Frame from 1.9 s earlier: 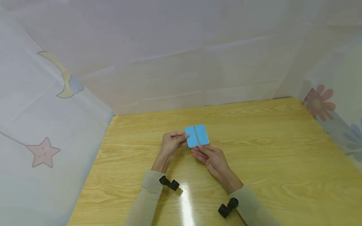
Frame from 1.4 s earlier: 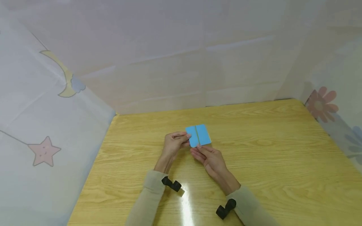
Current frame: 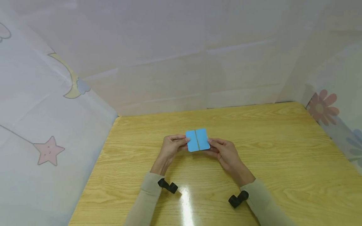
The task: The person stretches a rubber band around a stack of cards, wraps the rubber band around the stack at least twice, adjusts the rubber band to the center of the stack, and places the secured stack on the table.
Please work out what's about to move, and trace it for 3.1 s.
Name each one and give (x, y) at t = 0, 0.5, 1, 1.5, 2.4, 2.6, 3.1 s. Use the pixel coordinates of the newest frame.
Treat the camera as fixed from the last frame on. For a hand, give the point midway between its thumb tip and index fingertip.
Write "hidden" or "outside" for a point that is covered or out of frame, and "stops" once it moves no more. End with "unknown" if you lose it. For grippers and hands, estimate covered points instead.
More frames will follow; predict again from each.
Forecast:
stack of blue cards: (197, 140) (198, 145) (200, 148) (201, 148) (204, 146) stops
yellow rubber band: (197, 140) (198, 145) (200, 148) (201, 148) (203, 146) stops
left hand: (192, 139) (193, 143) (195, 146) (196, 146) (198, 145) stops

